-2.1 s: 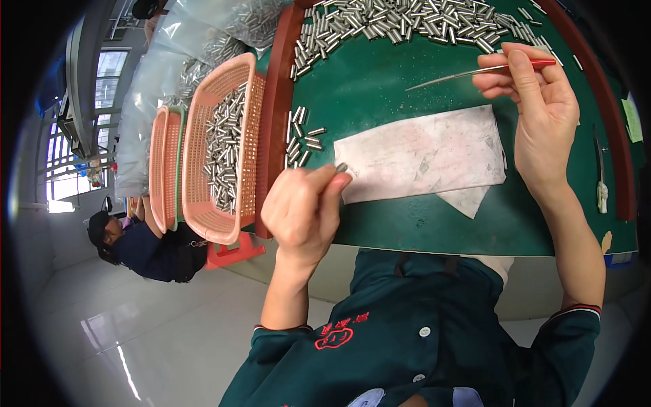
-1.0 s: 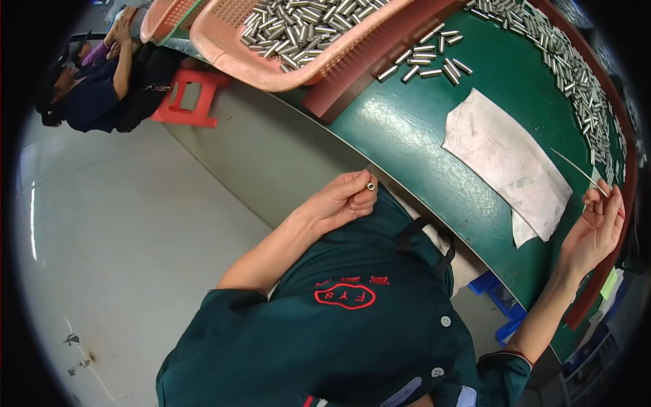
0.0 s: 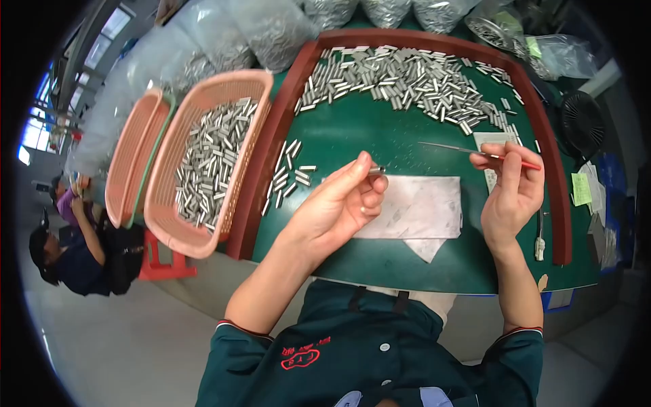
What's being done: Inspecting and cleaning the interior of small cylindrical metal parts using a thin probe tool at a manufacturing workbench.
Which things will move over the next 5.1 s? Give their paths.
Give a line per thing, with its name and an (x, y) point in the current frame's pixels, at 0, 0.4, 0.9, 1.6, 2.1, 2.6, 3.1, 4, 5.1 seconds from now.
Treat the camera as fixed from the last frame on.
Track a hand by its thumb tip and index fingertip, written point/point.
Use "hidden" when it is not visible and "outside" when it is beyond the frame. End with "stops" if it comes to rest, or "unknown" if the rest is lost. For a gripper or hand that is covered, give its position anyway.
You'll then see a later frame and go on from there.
thin metal probe with red handle: (480, 154) (494, 174) (482, 178) (483, 177) (523, 134) (526, 141) (513, 138) (490, 155) (494, 150)
small hollow metal cylinder: (375, 170) (405, 133) (402, 142) (408, 142) (441, 187) (439, 211) (384, 142) (325, 121) (328, 114)
left hand: (362, 158)/(376, 175) (394, 116)/(399, 135) (396, 125)/(400, 147) (398, 128)/(405, 135) (438, 188)/(436, 180) (442, 224)/(440, 217) (375, 128)/(382, 131) (308, 106)/(321, 122) (311, 107)/(319, 118)
right hand: (513, 158)/(505, 146) (506, 194)/(510, 180) (488, 196)/(494, 184) (490, 181)/(490, 175) (549, 137)/(537, 134) (546, 139)/(532, 136) (533, 136)/(520, 131) (525, 156)/(513, 149) (526, 151)/(515, 147)

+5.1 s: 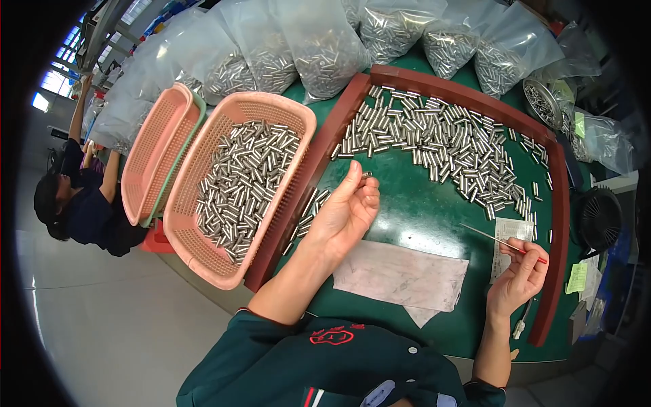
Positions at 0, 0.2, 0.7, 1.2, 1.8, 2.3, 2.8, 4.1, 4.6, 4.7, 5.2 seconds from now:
thin metal probe with red handle: (506, 243) (505, 243) (503, 244) (475, 257) (472, 259) (491, 269) (470, 263) (474, 287) (487, 265) (486, 264) (505, 263)
small hollow metal cylinder: (365, 175) (364, 175) (366, 178) (409, 214) (415, 222) (405, 216) (408, 218) (413, 213) (422, 225) (422, 226) (420, 236)
left hand: (350, 164)/(355, 177) (348, 163)/(356, 176) (351, 166)/(361, 178) (399, 196)/(403, 210) (405, 206)/(404, 220) (401, 197)/(401, 223) (402, 199)/(405, 225) (408, 207)/(410, 223) (413, 211)/(415, 238) (414, 211)/(416, 238) (424, 241)/(419, 231)
right hand: (533, 253)/(525, 245) (532, 253)/(525, 244) (531, 255)/(523, 246) (498, 281)/(494, 266) (493, 274)/(488, 266) (505, 287)/(500, 273) (478, 281)/(479, 273) (475, 318)/(480, 307) (501, 275)/(499, 270) (500, 274)/(499, 268) (521, 283)/(518, 270)

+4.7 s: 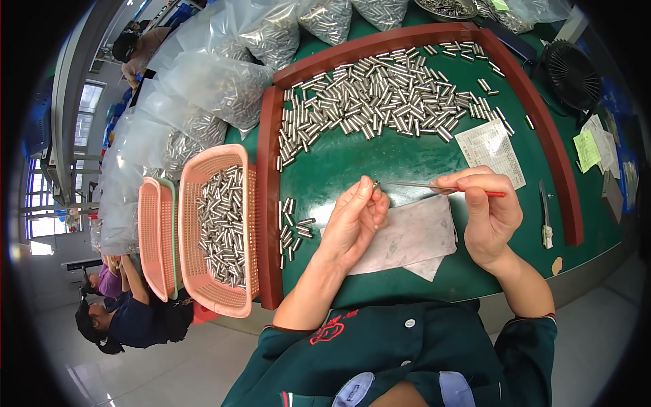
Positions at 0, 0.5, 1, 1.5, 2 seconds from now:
thin metal probe with red handle: (440, 187) (458, 176) (463, 170) (465, 173) (469, 166)
left hand: (358, 176)/(374, 198) (382, 196)/(372, 190) (385, 196)/(376, 188) (212, 220)/(200, 209) (318, 145)/(314, 145)
right hand: (463, 190)/(459, 184) (490, 187)/(480, 174) (496, 181)/(486, 169) (496, 177)/(488, 167) (490, 168)/(485, 161)

